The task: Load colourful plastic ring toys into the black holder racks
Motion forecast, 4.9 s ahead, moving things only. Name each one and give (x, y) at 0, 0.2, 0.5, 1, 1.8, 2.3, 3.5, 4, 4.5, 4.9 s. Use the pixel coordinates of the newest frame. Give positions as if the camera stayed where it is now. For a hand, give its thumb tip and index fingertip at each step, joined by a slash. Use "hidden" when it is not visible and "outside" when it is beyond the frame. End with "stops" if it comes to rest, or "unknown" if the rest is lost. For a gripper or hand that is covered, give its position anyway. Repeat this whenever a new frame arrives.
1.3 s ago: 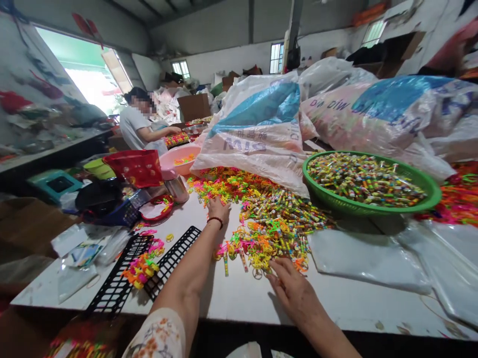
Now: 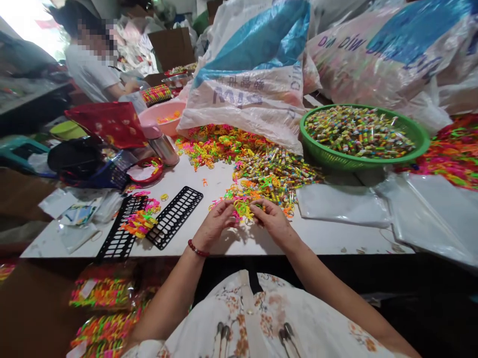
pink and green ring toy: hidden (233, 214) (233, 219) (199, 189) (171, 192) stops
yellow-green ring toy bundle: hidden hidden (252, 218) (247, 215) (246, 208) (239, 213) (238, 221) (239, 222) (246, 226) (230, 228)
left hand: (234, 206)/(237, 205) (237, 211)/(236, 213) (236, 215)/(235, 214) (198, 192)/(197, 190) (218, 197)/(224, 202) (234, 205)/(228, 203) (236, 205)/(235, 206) (237, 206)/(235, 206) (235, 212)/(236, 210) (226, 216)/(229, 214)
right hand: (250, 205)/(250, 206) (249, 207)/(249, 208) (249, 210)/(252, 216) (250, 213)/(249, 213) (249, 208)/(250, 208) (251, 211)/(248, 205) (249, 214)/(252, 215) (249, 214)/(247, 214) (242, 229)/(241, 228) (230, 236)/(230, 235)

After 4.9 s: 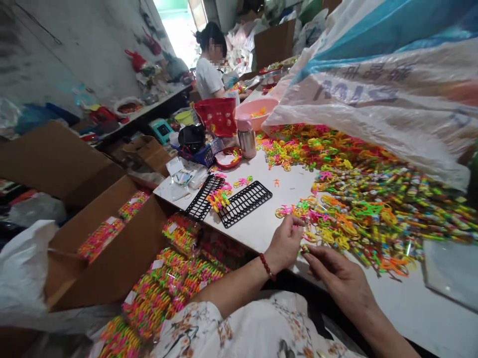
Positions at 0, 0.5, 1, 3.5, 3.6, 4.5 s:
black holder rack: (245, 204) (245, 204) (263, 212) (269, 217) stops
bunch of colourful ring toys: (219, 200) (219, 202) hidden (239, 211) hidden hidden
yellow-green ring toy bundle: (305, 245) (301, 249) (290, 229) (260, 196) (258, 196) (254, 205)
left hand: (301, 229)/(304, 228) (227, 207)/(227, 194) (245, 210)/(249, 203) unknown
right hand: (306, 255)/(303, 252) (298, 253)/(292, 246) (274, 231)/(275, 229) (254, 202)/(254, 202) (252, 203)/(252, 203) (253, 211)/(250, 209)

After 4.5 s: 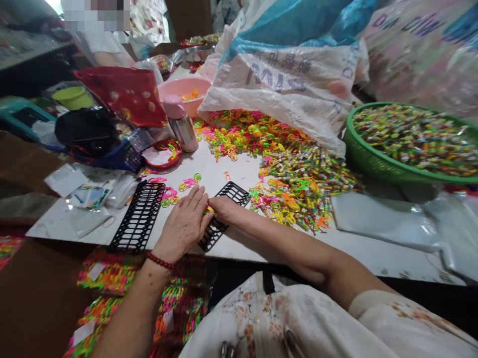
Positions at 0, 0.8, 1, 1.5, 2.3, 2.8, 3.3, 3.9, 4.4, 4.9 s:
green ring toy: hidden (270, 186) (267, 188) (223, 192) (224, 209) (224, 209) hidden hidden hidden hidden
orange ring toy: hidden hidden hidden hidden hidden (295, 196) (232, 196) (224, 212) stops
green ring toy: hidden hidden hidden hidden hidden hidden hidden hidden (310, 195) (266, 189)
left hand: (212, 214)/(212, 196) (218, 215)/(219, 200) (218, 216)/(219, 200) (216, 216)/(220, 200) (223, 217)/(222, 195) (226, 220)/(230, 204) (224, 220)/(228, 200) (230, 221)/(234, 196) (230, 221)/(231, 202) (231, 222)/(230, 201)
right hand: (209, 214)/(206, 212) (272, 198)/(271, 199) (274, 195)/(272, 195) (218, 201)/(220, 199) (235, 212)/(229, 207) (303, 202)/(300, 204) (225, 204)/(225, 204) (228, 213)/(225, 210) (309, 203)/(314, 204) (261, 197)/(261, 192)

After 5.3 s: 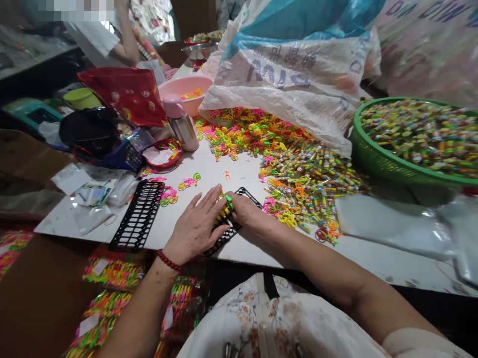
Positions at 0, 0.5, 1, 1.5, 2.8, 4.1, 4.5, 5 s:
pink ring toy: hidden hidden (274, 196) (232, 193) hidden hidden hidden hidden
yellow ring toy: hidden hidden hidden hidden (270, 186) (236, 206) (237, 206) hidden
yellow ring toy: hidden hidden hidden hidden hidden hidden (303, 214) (296, 206)
left hand: (225, 225)/(227, 199) (228, 220)/(231, 196) (229, 222)/(229, 199) (228, 221)/(231, 198) (234, 217)/(236, 202) (241, 219)/(243, 192) (239, 217)/(244, 195) (241, 214)/(240, 199)
right hand: (228, 210)/(222, 203) (259, 206)/(254, 202) (282, 200)/(279, 203) (227, 201)/(227, 200) (269, 192)/(266, 193) (238, 203)/(234, 199) (312, 210)/(307, 211) (297, 212)/(294, 211)

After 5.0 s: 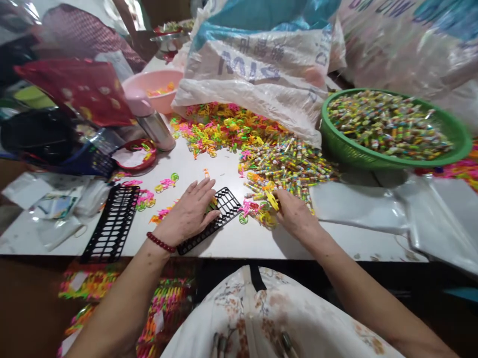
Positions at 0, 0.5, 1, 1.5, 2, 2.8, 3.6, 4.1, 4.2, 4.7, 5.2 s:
yellow ring toy: (271, 198) (218, 187) (218, 188) (217, 196) (217, 199) (217, 199) hidden hidden hidden hidden hidden
pink ring toy with green wheel: (246, 211) (246, 211) (246, 211) (246, 211) (246, 211) (246, 211) (223, 183) (219, 188) (219, 189) (221, 195) (221, 194)
left hand: (218, 211)/(217, 196) (207, 202)/(216, 192) (207, 203)/(215, 193) (213, 205)/(218, 184) (218, 209)/(218, 182) (219, 213)/(223, 191) (217, 211)/(222, 187) (217, 211)/(222, 185) (217, 211)/(222, 184) (221, 207)/(222, 183) (222, 208)/(227, 185)
right hand: (273, 204)/(270, 203) (215, 195)/(215, 194) (219, 198)/(215, 193) (221, 201)/(212, 194) (243, 185)/(239, 181) (253, 215)/(258, 216) (221, 192)/(220, 192) (219, 194)/(216, 196) stops

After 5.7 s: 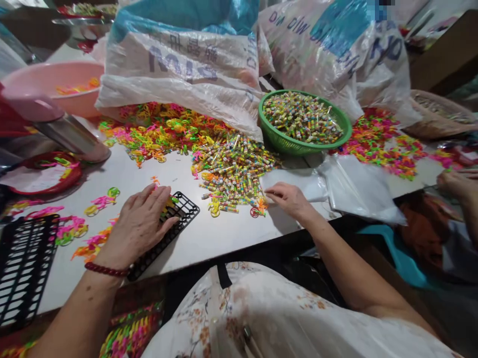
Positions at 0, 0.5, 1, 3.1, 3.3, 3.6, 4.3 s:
orange ring toy: (258, 209) (249, 208) (246, 213) (183, 195) (182, 198) (180, 203) (180, 203)
left hand: (175, 215)/(173, 189) (178, 225)/(177, 199) (180, 221)/(176, 203) (179, 221)/(177, 187) (180, 221)/(180, 189) (182, 221)/(179, 192) (184, 217)/(185, 196)
right hand: (267, 193)/(263, 194) (253, 212)/(249, 215) (254, 209)/(252, 213) (185, 202)/(176, 202) unknown

